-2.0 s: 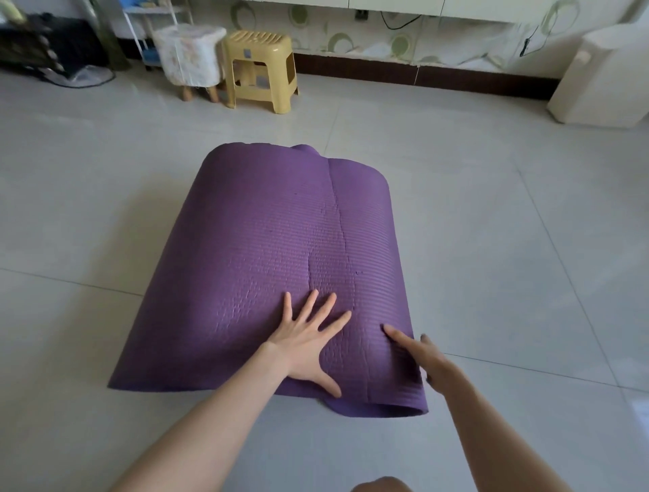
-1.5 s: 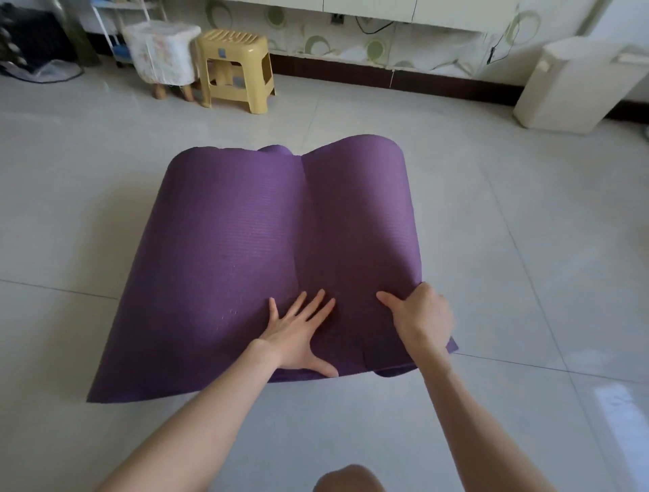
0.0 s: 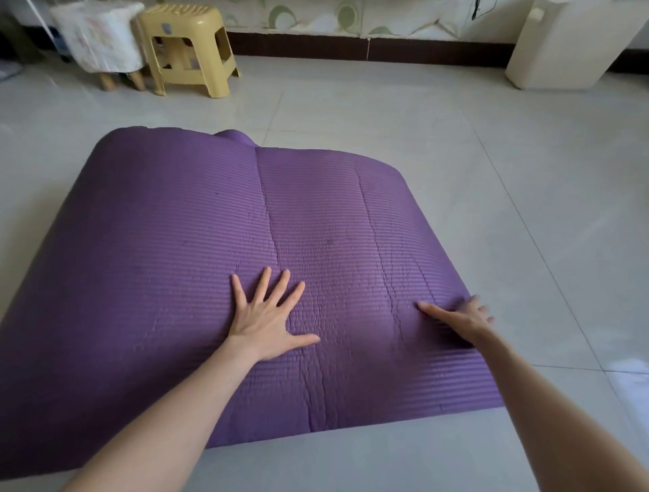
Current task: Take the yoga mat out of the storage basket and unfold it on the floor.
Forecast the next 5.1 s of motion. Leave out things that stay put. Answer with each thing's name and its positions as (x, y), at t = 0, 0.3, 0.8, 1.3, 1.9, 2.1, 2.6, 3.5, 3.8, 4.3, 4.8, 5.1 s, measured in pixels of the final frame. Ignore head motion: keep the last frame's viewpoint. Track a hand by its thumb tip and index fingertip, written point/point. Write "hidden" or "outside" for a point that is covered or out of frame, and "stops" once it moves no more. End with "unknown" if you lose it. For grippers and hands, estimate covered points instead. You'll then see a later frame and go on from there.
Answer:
purple yoga mat: (243, 294) (271, 297) (302, 314) (291, 294) (278, 288) (299, 286) (340, 293) (308, 293) (277, 307) (239, 307) (204, 312) (212, 313)
left hand: (322, 335)/(304, 274) (341, 349)/(325, 290) (358, 328)/(338, 285) (159, 273)/(135, 234) (136, 244)/(103, 240) (172, 258)/(115, 232) (212, 274)/(199, 265) (90, 196)/(39, 219) (90, 281)/(33, 295) (18, 290)/outside (8, 273)/outside (18, 336)/outside
right hand: (412, 303)/(473, 301) (434, 333)/(476, 320) (408, 298)/(436, 274) (208, 251)/(247, 226) (199, 247)/(235, 224) (186, 228)/(241, 216) (230, 240)/(275, 236) (236, 242)/(245, 258) (185, 267)/(215, 273) (119, 286)/(179, 264) (84, 310)/(153, 275) (142, 322)/(128, 303)

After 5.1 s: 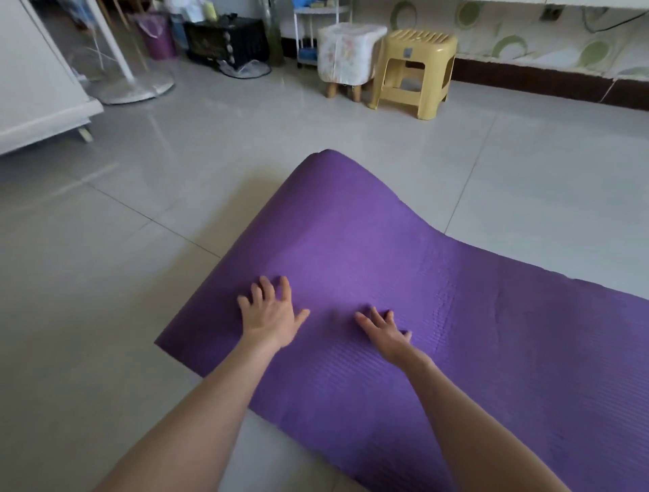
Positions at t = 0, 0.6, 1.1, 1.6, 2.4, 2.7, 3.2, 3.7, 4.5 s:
purple yoga mat: (436, 345) (403, 319) (387, 305) (360, 295) (333, 294) (331, 292) (396, 361) stops
left hand: (305, 306)/(279, 273) (250, 252)/(227, 273) (258, 274)/(212, 248) (198, 245)/(182, 272) (206, 289)/(185, 278) (236, 286)/(214, 274) (242, 284)/(219, 271) (249, 287)/(225, 275) (258, 289)/(231, 276)
right hand: (379, 328)/(364, 304) (308, 290)/(332, 263) (303, 295)/(297, 282) (257, 274)/(289, 245) (244, 283)/(259, 269) (257, 286)/(267, 264) (257, 290)/(271, 263) (255, 287)/(270, 261) (265, 292)/(289, 259)

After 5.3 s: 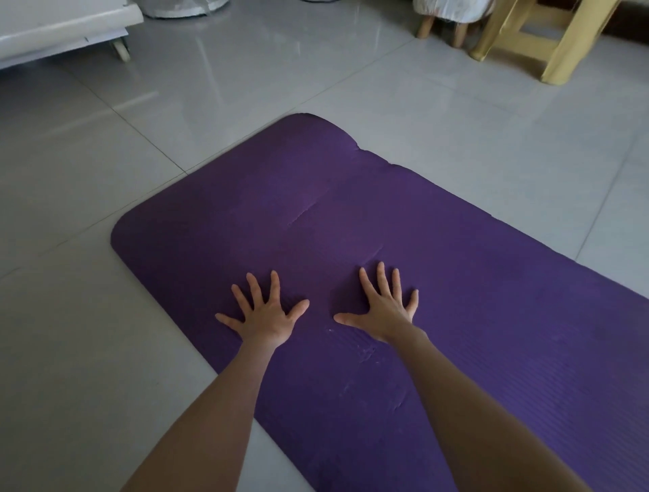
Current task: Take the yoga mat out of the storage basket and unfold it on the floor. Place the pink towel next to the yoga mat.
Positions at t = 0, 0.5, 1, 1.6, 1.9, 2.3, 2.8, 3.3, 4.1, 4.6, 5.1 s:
left hand: (308, 295)/(274, 269) (534, 458)/(471, 369) (536, 453)/(498, 379) outside outside outside outside outside outside unknown
right hand: (332, 316)/(361, 266) outside outside outside outside outside outside outside unknown

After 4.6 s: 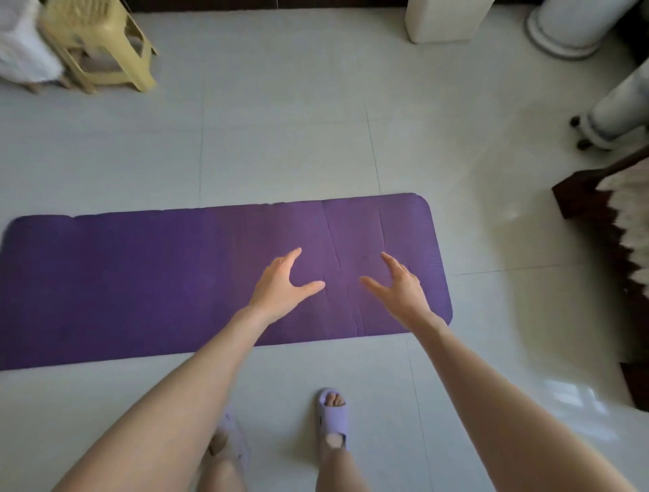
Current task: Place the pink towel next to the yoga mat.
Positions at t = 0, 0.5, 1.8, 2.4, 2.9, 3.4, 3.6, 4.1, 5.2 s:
left hand: (323, 281)/(299, 246) (356, 285)/(318, 209) outside outside outside outside outside outside outside
right hand: (362, 276)/(384, 250) (449, 266)/(476, 220) outside outside outside outside outside outside outside

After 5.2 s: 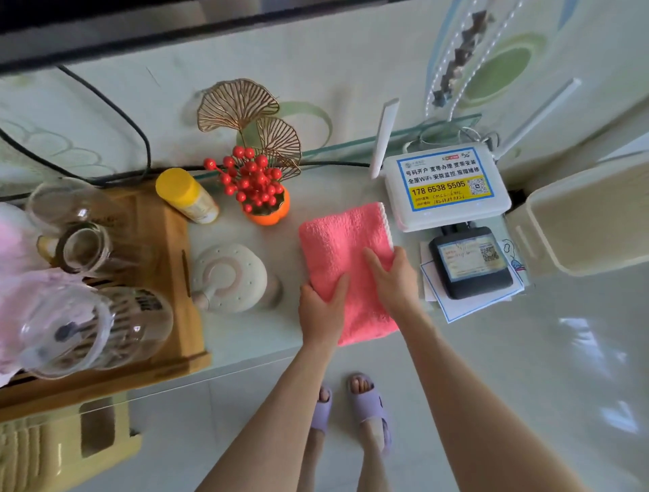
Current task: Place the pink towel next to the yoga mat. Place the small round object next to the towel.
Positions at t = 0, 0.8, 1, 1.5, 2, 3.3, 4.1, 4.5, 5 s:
folded pink towel: (351, 272) (543, 399) outside outside outside outside stops
left hand: (346, 272)/(326, 281) (568, 422)/(528, 396) outside outside outside outside outside (379, 477)/(350, 437) (214, 328)/(200, 311)
right hand: (364, 248)/(379, 255) (641, 415)/(642, 445) outside outside outside outside outside (475, 469)/(476, 430) (257, 301)/(289, 273)

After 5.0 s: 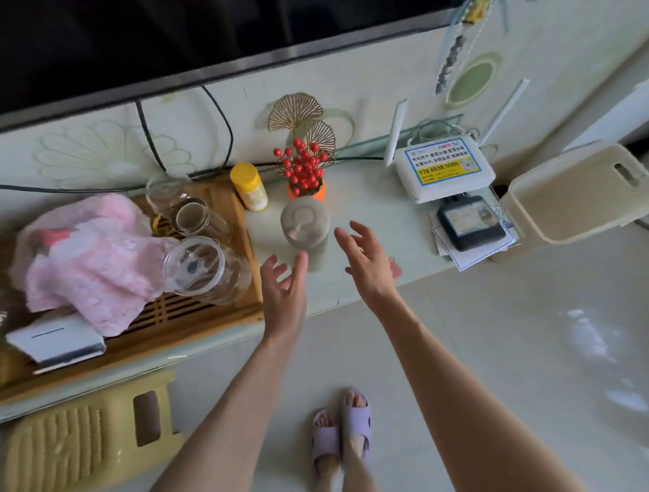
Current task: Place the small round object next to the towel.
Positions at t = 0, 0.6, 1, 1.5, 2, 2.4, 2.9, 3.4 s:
beige bottle with round lid: (306, 229) (329, 232) (468, 279) outside (628, 491) (582, 476) (564, 473) (563, 476)
left hand: (302, 252)/(282, 251) (317, 226)/(319, 221) (492, 275)/(486, 265) outside outside (617, 487)/(623, 489) (590, 479)/(590, 477) (595, 486)/(592, 483)
right hand: (333, 227)/(345, 218) (336, 216)/(324, 228) (521, 271)/(500, 270) outside outside outside/(623, 488) outside/(600, 483) outside/(596, 485)

